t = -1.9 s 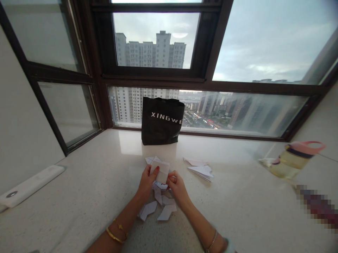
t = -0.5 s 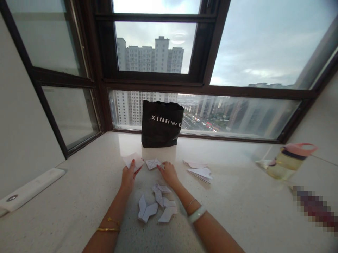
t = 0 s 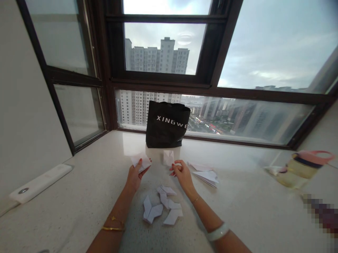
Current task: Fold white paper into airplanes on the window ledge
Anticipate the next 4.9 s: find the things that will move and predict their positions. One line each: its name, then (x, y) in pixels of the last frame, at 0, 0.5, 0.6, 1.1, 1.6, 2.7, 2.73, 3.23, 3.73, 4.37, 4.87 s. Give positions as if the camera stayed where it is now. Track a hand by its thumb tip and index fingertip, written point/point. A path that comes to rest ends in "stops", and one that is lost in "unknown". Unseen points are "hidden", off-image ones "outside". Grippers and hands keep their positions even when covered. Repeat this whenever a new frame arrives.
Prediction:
square folded white paper: (141, 162) (158, 171) (163, 173) (168, 178) (170, 180) (170, 182) (171, 182) (171, 184) (171, 181) (180, 175) (196, 192)
square folded white paper: (168, 158) (174, 172) (174, 173) hidden hidden hidden hidden hidden hidden hidden hidden
left hand: (143, 160)/(144, 157) (159, 169)/(163, 169) (163, 172)/(168, 172) (168, 178)/(161, 164) (171, 182)/(169, 170) (172, 179)/(172, 174) (172, 179)/(173, 174) (175, 185)/(175, 183) (175, 186)/(175, 187) (177, 175)/(175, 178) (194, 193)/(193, 180)
right hand: (173, 165)/(172, 164) (181, 174)/(180, 173) (178, 176)/(179, 174) (178, 177)/(177, 169) (179, 177)/(175, 169) (177, 176)/(170, 175) (177, 176)/(171, 173) (177, 178)/(174, 171) (176, 177)/(175, 175) (180, 178)/(181, 179) (198, 190)/(201, 190)

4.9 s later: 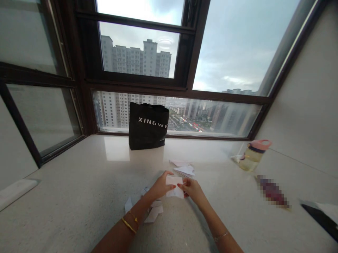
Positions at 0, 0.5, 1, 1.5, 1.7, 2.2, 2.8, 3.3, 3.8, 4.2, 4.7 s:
square folded white paper: (174, 186) (186, 184) stops
three-pointed white origami star: (129, 206) (129, 206) (129, 206) (129, 206) (135, 215) (145, 173) (146, 179) (146, 177) (146, 177) (139, 176) (140, 179)
three-pointed white origami star: (145, 192) (145, 192) (145, 192) (150, 187) (151, 181) (152, 178) (149, 175) (152, 172) hidden hidden hidden
three-pointed white origami star: (155, 211) (155, 211) (155, 211) (155, 211) (155, 211) (155, 211) (155, 211) (155, 211) (155, 211) (155, 211) (152, 173)
left hand: (174, 187)/(173, 176) (183, 185)/(181, 175) (163, 170)/(163, 169) (136, 199)/(127, 200) (135, 216)/(127, 210) (148, 169)/(149, 162) (151, 177)/(150, 171) (152, 175)/(159, 173) (154, 176)/(158, 174) (145, 170)/(149, 168) (141, 168)/(144, 173)
right hand: (178, 184)/(180, 184) (191, 184)/(195, 180) (188, 177)/(188, 175) (150, 188)/(154, 186) (154, 178)/(157, 183) (155, 178)/(158, 176) (158, 175)/(152, 172) (155, 177)/(155, 178) (155, 177)/(157, 181) (150, 189)/(155, 182) (157, 175)/(160, 170)

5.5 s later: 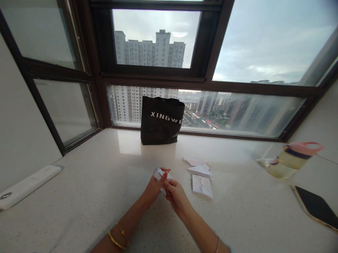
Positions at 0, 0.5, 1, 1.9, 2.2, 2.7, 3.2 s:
three-pointed white origami star: (162, 178) (161, 180) (182, 215) (201, 206) (206, 202) (205, 206) (205, 206)
left hand: (166, 174)/(168, 172) (163, 172)/(169, 173) (192, 217)/(201, 223) (172, 181)/(177, 180) (167, 177)/(171, 174) (153, 171)/(155, 167) (154, 179)/(157, 174)
right hand: (163, 180)/(164, 187) (172, 174)/(173, 167) (181, 202)/(181, 206) (207, 197)/(206, 199) (216, 193)/(212, 189) (151, 194)/(155, 174) (153, 192)/(154, 176)

